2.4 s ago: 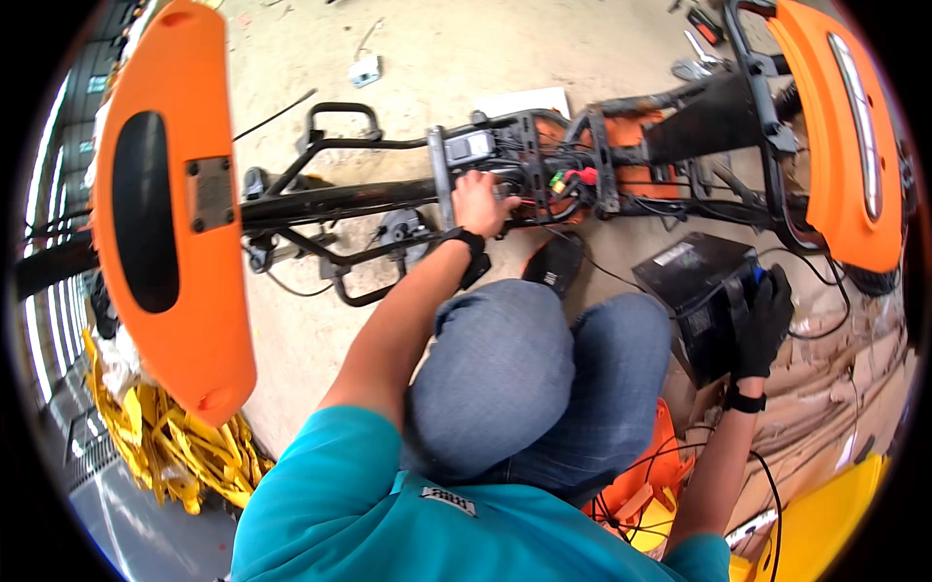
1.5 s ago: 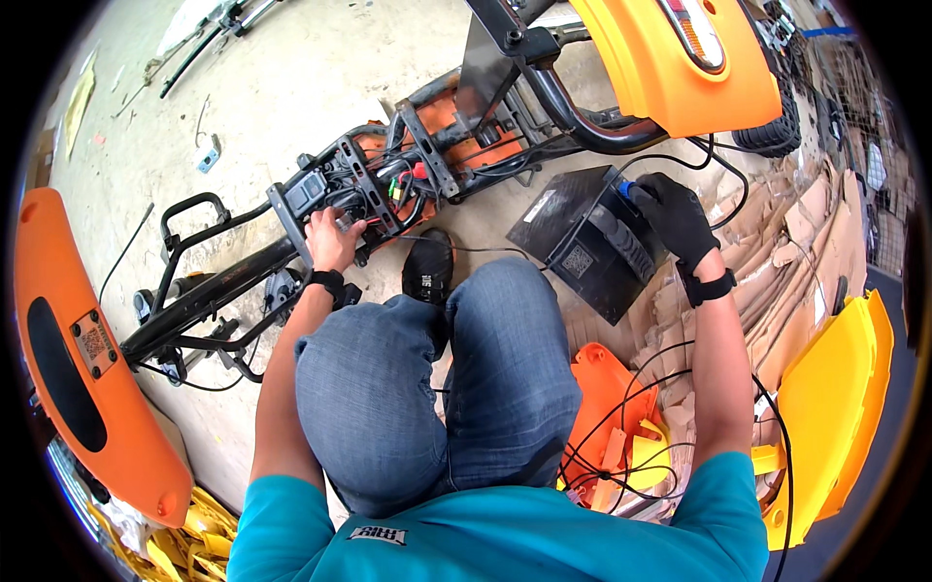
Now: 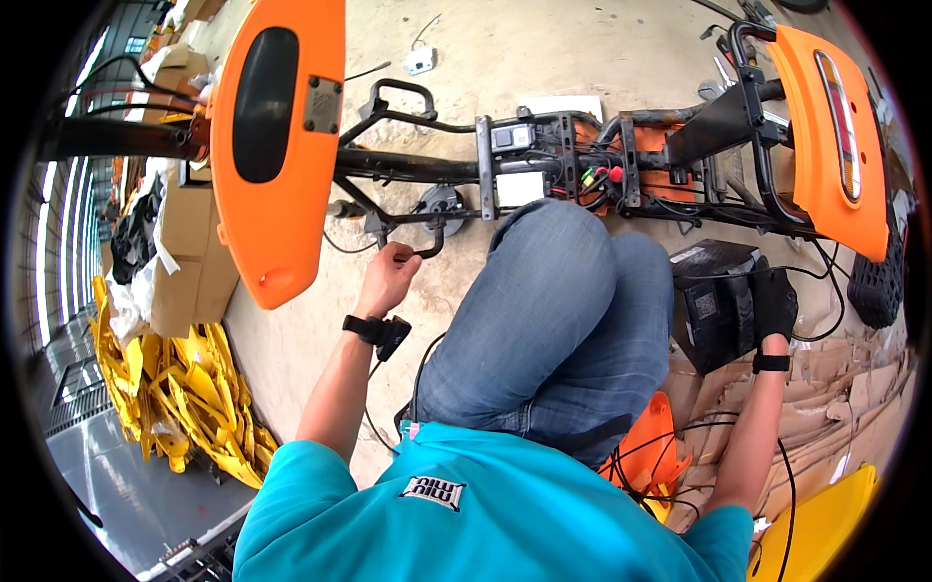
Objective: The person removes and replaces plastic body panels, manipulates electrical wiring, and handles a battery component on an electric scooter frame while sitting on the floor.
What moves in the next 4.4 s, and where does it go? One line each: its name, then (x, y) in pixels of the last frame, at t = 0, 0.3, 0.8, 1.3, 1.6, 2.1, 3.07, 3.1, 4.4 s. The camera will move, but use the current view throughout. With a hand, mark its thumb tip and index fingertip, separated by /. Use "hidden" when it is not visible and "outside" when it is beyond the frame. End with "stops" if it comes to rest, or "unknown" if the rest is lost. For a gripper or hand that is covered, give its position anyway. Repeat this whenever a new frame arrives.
left hand: (417, 257)/(410, 254) (332, 242)/(322, 230) (361, 221)/(342, 205) (379, 222)/(359, 211) (383, 218)/(363, 209) (387, 215)/(367, 210) (381, 218)/(363, 210) (380, 218)/(362, 210) (714, 344)/(720, 308)
right hand: (764, 273)/(770, 269) (766, 275)/(767, 267) (763, 276)/(768, 263) (760, 279)/(765, 274) (762, 269)/(768, 282) (762, 270)/(765, 282) (758, 262)/(755, 283) (758, 263)/(755, 283) (753, 272)/(757, 272)

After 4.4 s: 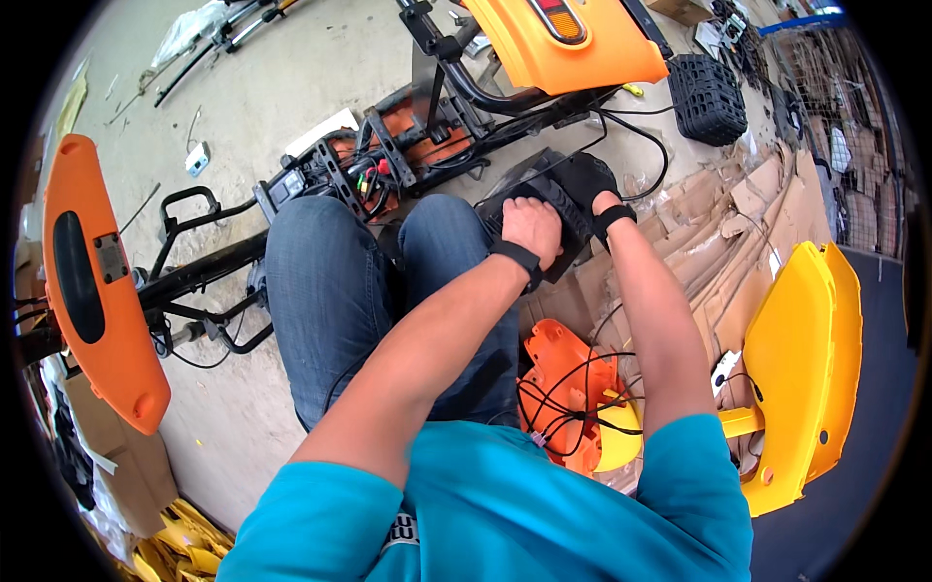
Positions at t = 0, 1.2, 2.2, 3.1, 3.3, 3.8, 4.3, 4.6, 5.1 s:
left hand: (553, 249)/(537, 217) (543, 247)/(534, 218) (542, 255)/(532, 223) (537, 240)/(536, 220) (534, 247)/(534, 222) (537, 242)/(536, 219) (524, 218)/(505, 211) (524, 222)/(524, 206) (475, 162)/(481, 161)
right hand: (556, 167)/(562, 166) (572, 161)/(572, 179) (564, 170)/(581, 184) (561, 170)/(572, 164) (561, 171)/(573, 165) (562, 135)/(560, 120) (634, 133)/(612, 127) (647, 128)/(625, 116) (650, 122)/(630, 113)

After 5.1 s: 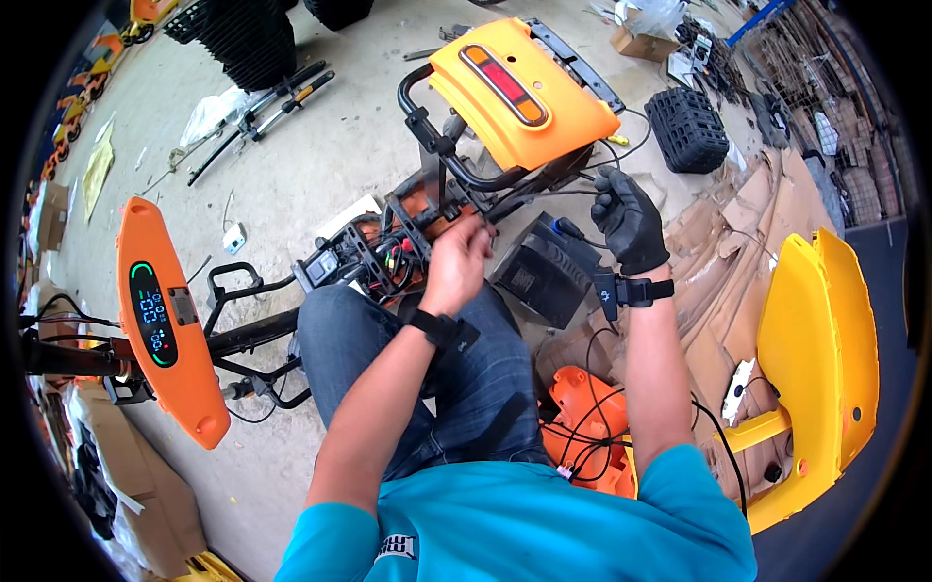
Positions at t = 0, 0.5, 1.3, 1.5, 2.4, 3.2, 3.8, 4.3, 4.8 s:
orange tail-light panel: (518, 93) (512, 89) (504, 98) (504, 91) (674, 85) (516, 108) (586, 123) (524, 152) (499, 164)
left hand: (484, 233)/(490, 232) (468, 222)/(467, 217) (377, 164)/(380, 169) (418, 187)/(412, 185) (460, 207)/(454, 196) (501, 193)/(505, 134) (573, 213)/(580, 165) (535, 175)/(516, 143) (508, 162)/(492, 138)
right hand: (622, 175)/(606, 170) (505, 134)/(544, 64) (522, 86)/(523, 94) (526, 82)/(525, 85) (663, 90)/(594, 77) (580, 97)/(551, 88) (588, 174)/(548, 153) (554, 181)/(518, 163) (535, 179)/(502, 161)

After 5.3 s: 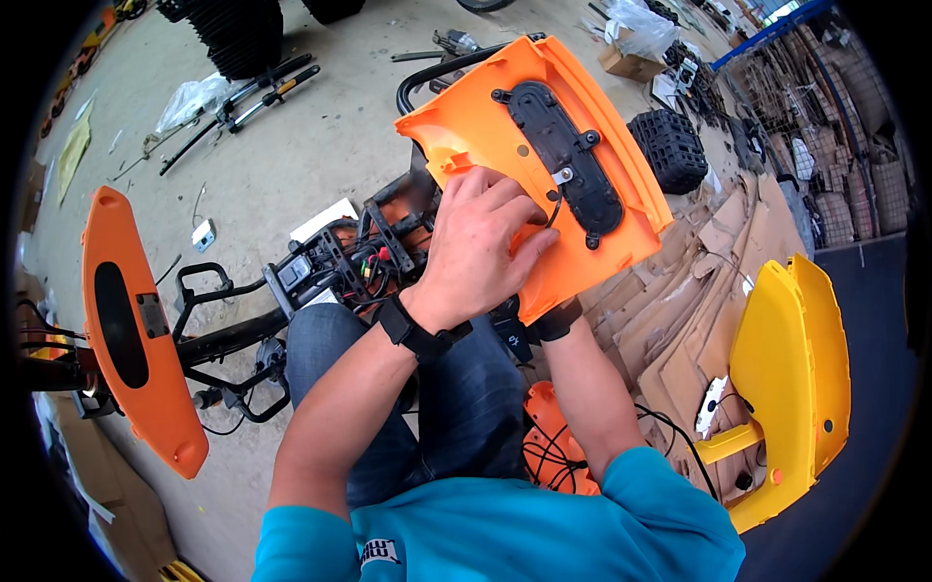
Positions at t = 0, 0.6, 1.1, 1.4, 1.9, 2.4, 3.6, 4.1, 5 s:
orange tail-light panel: (542, 167) (599, 127) (494, 114) stops
black power cable with blue plug: (552, 245) (552, 245) (552, 245) (552, 245) (542, 242) (550, 241) (542, 239) (535, 233) (546, 247)
left hand: (542, 238)/(535, 218) (508, 180)/(501, 167) (486, 211)/(466, 179) (468, 205)/(447, 184) (453, 207)/(432, 194) (459, 216)/(437, 203) (453, 213)/(434, 201) (465, 192)/(450, 179) (529, 215)/(524, 209)
right hand: (541, 202)/(511, 180) (607, 147)/(586, 126) (551, 105)/(550, 92) (596, 104)/(594, 93) (549, 262)/(554, 249) (547, 240)/(558, 241) (557, 236)/(556, 227) (531, 242)/(540, 222) (663, 403)/(649, 409)

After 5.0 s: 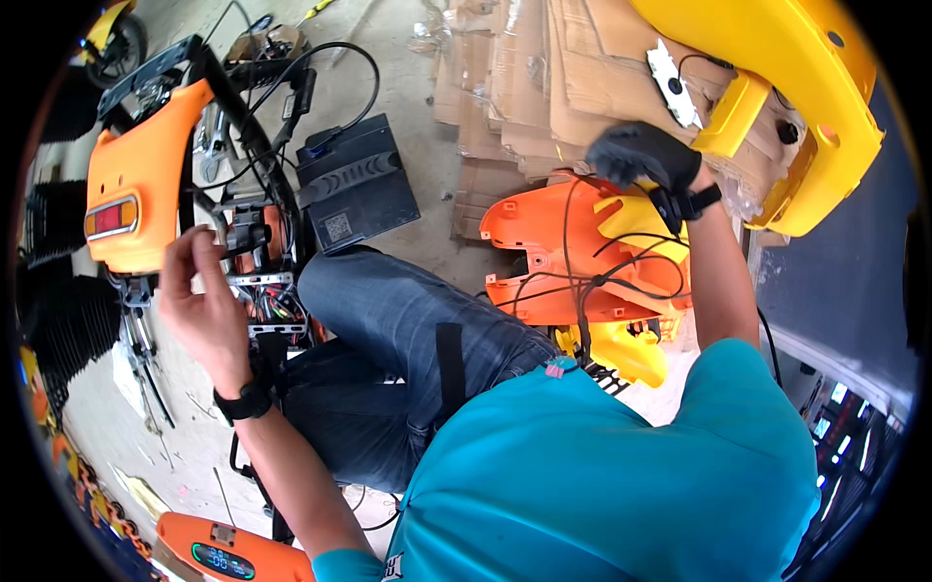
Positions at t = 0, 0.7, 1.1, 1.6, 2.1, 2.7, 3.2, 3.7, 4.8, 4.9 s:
orange ribbed plastic floor panel: hidden hidden hidden hidden hidden (683, 327) (683, 327) (683, 327) (676, 363) (674, 360)
left hand: (203, 237)/(205, 230) (277, 398)/(269, 396) (277, 419)/(277, 418) (273, 380)/(266, 378) (241, 375)/(248, 381) (310, 443)/(315, 450) (457, 509)/(465, 506) outside outside outside
right hand: (602, 140)/(595, 157) (593, 84)/(593, 76) (584, 105)/(597, 89) (607, 131)/(636, 118) (593, 135)/(615, 118) (587, 127)/(602, 98) (582, 124)/(591, 87) (577, 115)/(588, 84) (749, 422)/(744, 433) (752, 429)/(745, 439)

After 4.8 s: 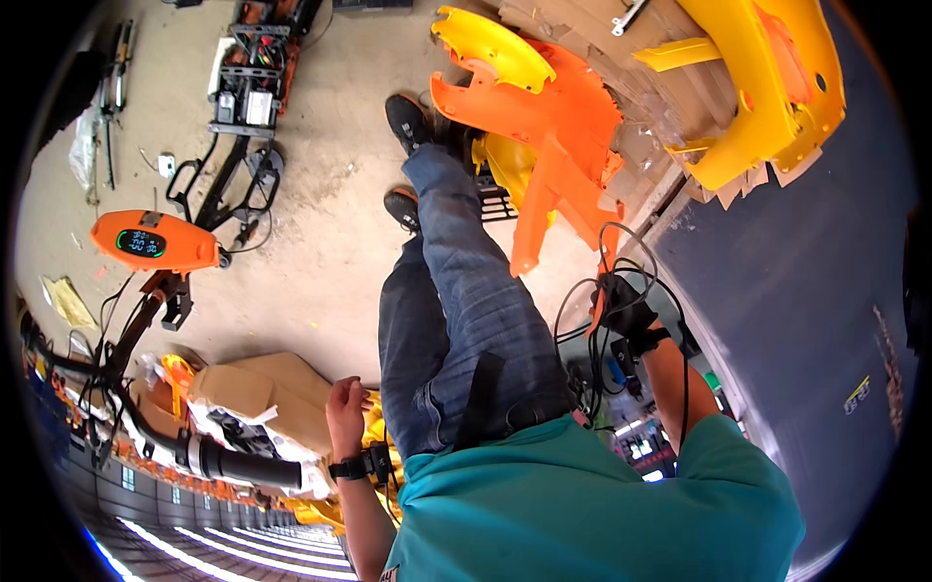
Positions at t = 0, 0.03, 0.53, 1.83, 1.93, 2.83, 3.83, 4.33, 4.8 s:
orange ribbed plastic floor panel: (565, 201) (564, 197) (639, 254) (593, 203) (594, 194) (582, 178) stops
left hand: (356, 383)/(362, 382) (357, 382)/(362, 380) (553, 419)/(559, 389) (512, 432)/(515, 421) (511, 427)/(515, 417) (530, 409)/(537, 394) (482, 403)/(475, 394) (497, 393)/(483, 379) (511, 403)/(502, 386)
right hand: (608, 276)/(601, 283) (609, 282)/(601, 289) (587, 380)/(595, 361) (647, 276)/(641, 267) (653, 257)/(647, 246) (555, 309)/(554, 311) (636, 298)/(632, 304) (634, 322)/(629, 325) (615, 357)/(614, 352)

